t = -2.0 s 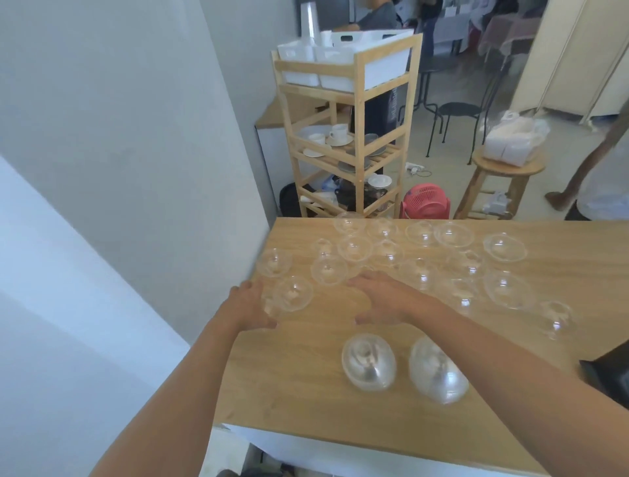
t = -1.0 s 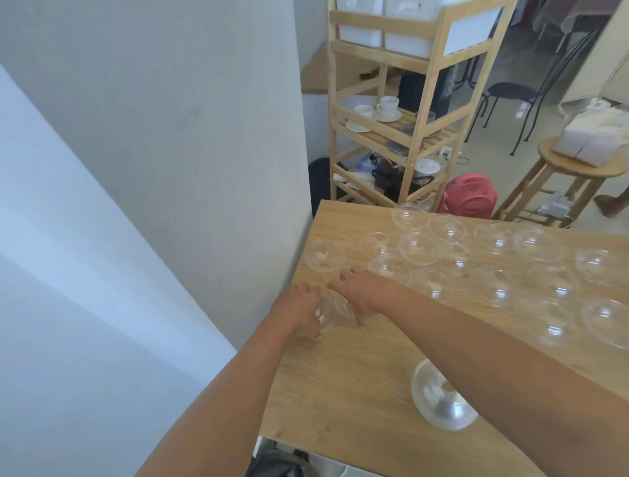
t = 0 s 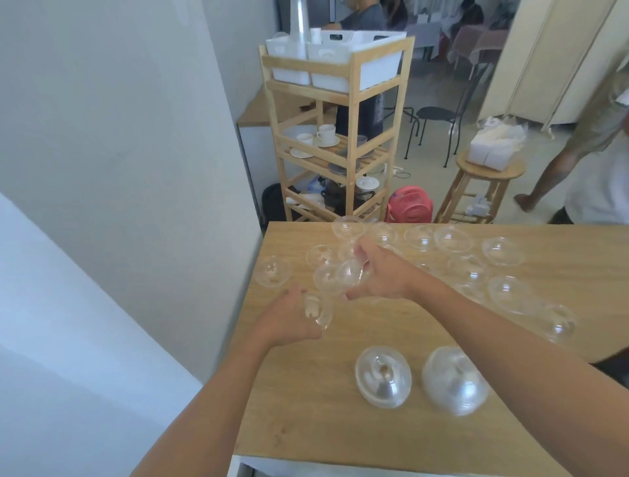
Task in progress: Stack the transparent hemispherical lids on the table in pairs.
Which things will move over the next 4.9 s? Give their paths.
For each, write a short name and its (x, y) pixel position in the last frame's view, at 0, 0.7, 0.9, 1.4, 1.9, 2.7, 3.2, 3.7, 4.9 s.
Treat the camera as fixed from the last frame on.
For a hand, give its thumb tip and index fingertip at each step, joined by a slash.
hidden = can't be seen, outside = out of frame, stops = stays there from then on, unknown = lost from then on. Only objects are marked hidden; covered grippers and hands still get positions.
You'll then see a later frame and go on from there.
clear dome lid: (314, 310) (389, 351) (396, 363) (397, 365) (394, 361) (382, 365) stops
clear dome lid: (352, 275) (467, 343) (471, 367) (463, 376) (455, 369) (449, 370) stops
clear dome lid: (272, 271) (272, 271) (272, 271) (272, 271) (272, 271) (272, 271) (276, 272) (275, 274) (329, 272)
clear dome lid: (330, 277) (330, 277) (330, 277) (330, 277) (330, 277) (330, 277) (332, 280) (333, 284) (386, 278)
left hand: (323, 334)/(307, 288) (401, 381)/(383, 321) (407, 390)/(387, 329) (409, 396)/(390, 333) (403, 394)/(395, 331) (301, 312)/(288, 259) (270, 296)/(280, 247) (261, 297)/(285, 255) (354, 293)/(328, 256)
right hand: (341, 298)/(351, 256) (458, 373)/(468, 318) (464, 399)/(471, 342) (469, 415)/(462, 347) (461, 412)/(456, 340) (377, 316)/(372, 267) (348, 300)/(320, 260) (354, 290)/(310, 270) (383, 301)/(382, 260)

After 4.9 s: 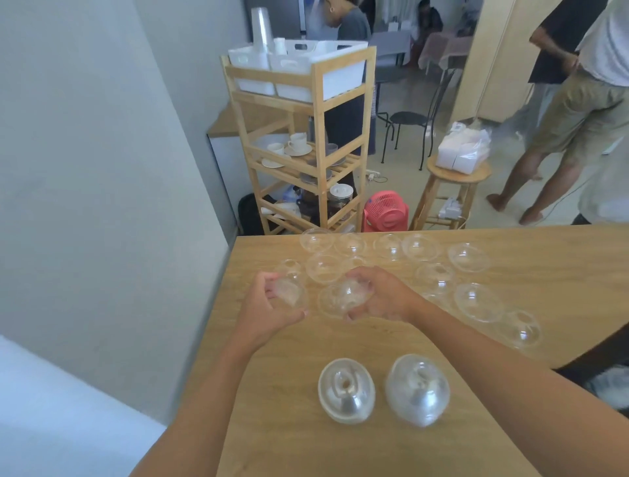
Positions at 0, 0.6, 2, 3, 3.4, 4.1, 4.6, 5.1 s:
clear dome lid: (287, 293) (335, 364) (354, 383) hidden hidden hidden hidden hidden
clear dome lid: (351, 293) (419, 353) (417, 375) (417, 375) (417, 375) (417, 375) hidden hidden
clear dome lid: (479, 302) (479, 302) (479, 302) (479, 302) (486, 308) (450, 281) (352, 306) (344, 367)
clear dome lid: (519, 329) (519, 329) (519, 329) (519, 334) (519, 337) (502, 347) (424, 343) (412, 373)
left hand: (310, 315)/(285, 277) (365, 388)/(319, 347) (349, 367)/(306, 325) (465, 323)/(486, 278) (468, 317)/(510, 297) (467, 309)/(453, 267) (376, 322)/(348, 286) (364, 391)/(328, 342)
right hand: (344, 320)/(344, 276) (412, 391)/(421, 330) (445, 364)/(461, 320) (507, 339)/(515, 307) (515, 347)/(513, 301) (496, 368)/(502, 321) (435, 381)/(418, 319) (423, 408)/(398, 343)

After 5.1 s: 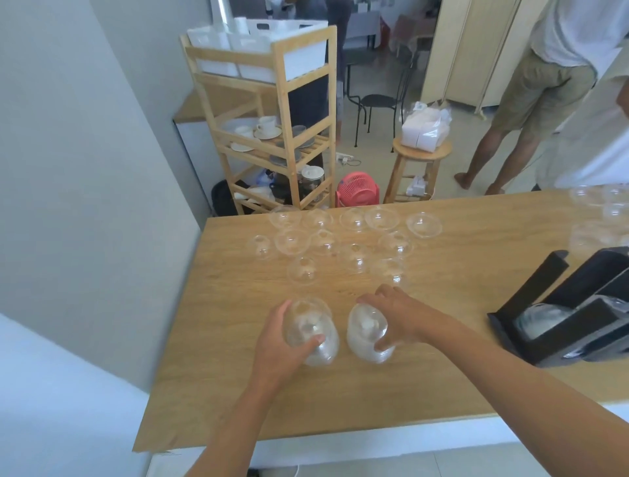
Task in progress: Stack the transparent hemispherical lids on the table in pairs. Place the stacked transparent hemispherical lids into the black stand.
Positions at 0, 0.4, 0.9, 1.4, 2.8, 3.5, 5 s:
stack of clear dome lids: (371, 334) (371, 334) (371, 334) (371, 334) (373, 329) (413, 325) (425, 304)
left hand: (323, 337)/(292, 300) (336, 351)/(306, 301) (337, 346)/(322, 297) (340, 339)/(307, 286) (372, 295)/(365, 294) (429, 298)/(416, 299) (439, 280)/(421, 300)
right hand: (377, 349)/(356, 298) (376, 349)/(356, 295) (377, 348)/(355, 294) (373, 349)/(355, 295) (369, 332)/(380, 289) (424, 307)/(432, 300) (440, 283)/(430, 297)

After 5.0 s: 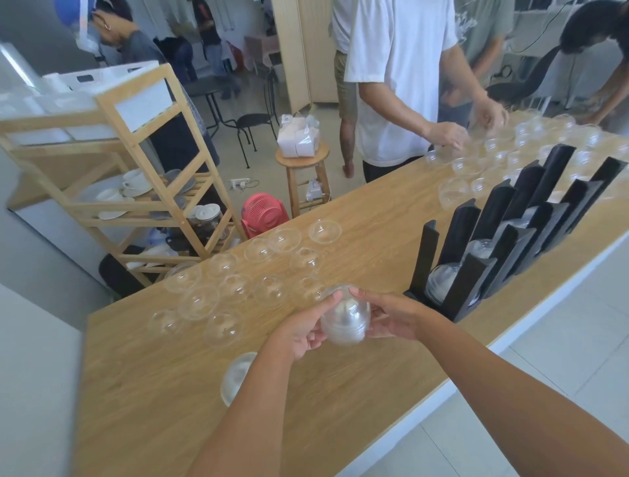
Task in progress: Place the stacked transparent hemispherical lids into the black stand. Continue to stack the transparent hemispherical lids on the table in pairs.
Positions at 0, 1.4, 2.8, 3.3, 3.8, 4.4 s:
stack of clear dome lids: (345, 315) (524, 176) (492, 238) (486, 246) (481, 246) (481, 246)
left hand: (344, 292)/(341, 312) (556, 141)/(526, 156) (505, 212)/(490, 221) (500, 221)/(482, 233) (486, 194)/(464, 204) (379, 175)/(357, 180)
right hand: (347, 293)/(348, 305) (572, 154)/(552, 184) (519, 223)/(510, 247) (510, 250)/(509, 261) (538, 225)/(541, 241) (432, 188)/(437, 190)

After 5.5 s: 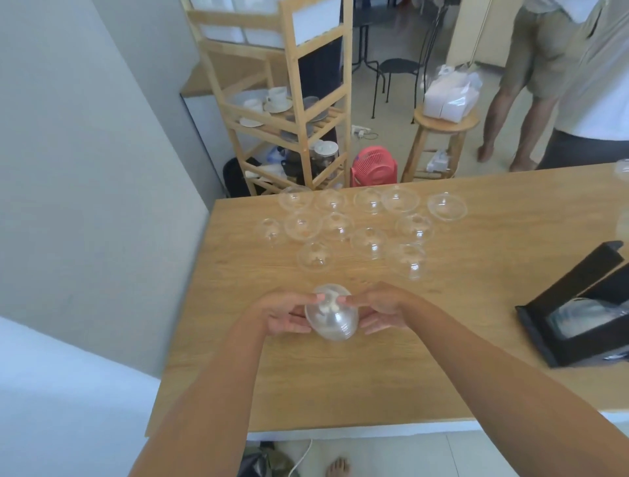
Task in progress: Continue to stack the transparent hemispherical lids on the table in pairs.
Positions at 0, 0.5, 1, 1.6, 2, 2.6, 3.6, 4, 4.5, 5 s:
stack of clear dome lids: (331, 312) (339, 305) (357, 273) (570, 175) outside outside outside (612, 308) (604, 312) (607, 312)
left hand: (327, 303)/(321, 307) (335, 292)/(329, 301) (352, 253)/(343, 262) (576, 144)/(547, 155) outside outside outside/(612, 274) outside/(596, 290) (613, 287)/(589, 293) (604, 282)/(583, 292)
right hand: (334, 304)/(346, 298) (349, 302)/(353, 311) (368, 263)/(370, 277) (617, 164)/(589, 195) outside outside outside outside (628, 333)/(619, 346) outside/(627, 347)

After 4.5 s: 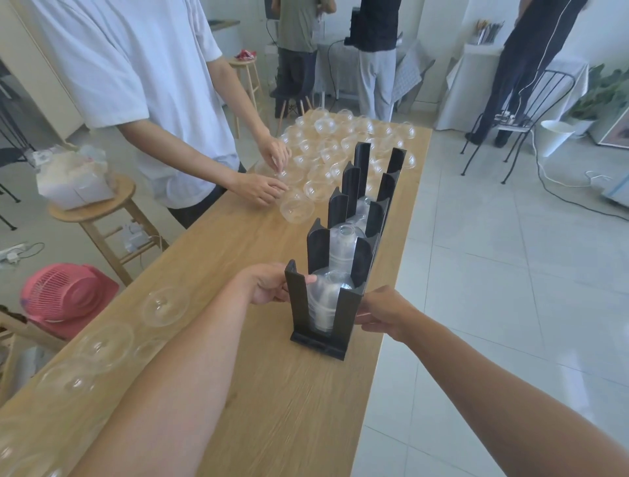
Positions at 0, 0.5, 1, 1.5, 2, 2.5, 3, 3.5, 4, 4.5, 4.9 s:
clear dome lid: (105, 450) (105, 450) (105, 450) (105, 450) (105, 450) (108, 442) (117, 437) outside outside outside outside
clear dome lid: (177, 403) (177, 403) (177, 403) (177, 403) (177, 403) (171, 404) (188, 398) (199, 433) (201, 463) stops
clear dome lid: (156, 353) (156, 353) (156, 353) (156, 353) (156, 353) (156, 353) (156, 353) (156, 353) (156, 353) (152, 353) (165, 376)
left hand: (316, 280)/(311, 288) (310, 279)/(308, 292) (270, 259)/(263, 257) (148, 287)/(147, 280) outside (116, 473)/(69, 426) (130, 462)/(108, 407) outside outside outside outside
right hand: (347, 302)/(351, 309) (352, 301)/(354, 308) (370, 233)/(375, 243) (241, 243)/(239, 235) (187, 427)/(166, 383) (177, 438)/(146, 384) (195, 430)/(157, 386) (216, 460)/(161, 423) outside/(160, 465) (131, 391)/(116, 355) (157, 406)/(119, 374)

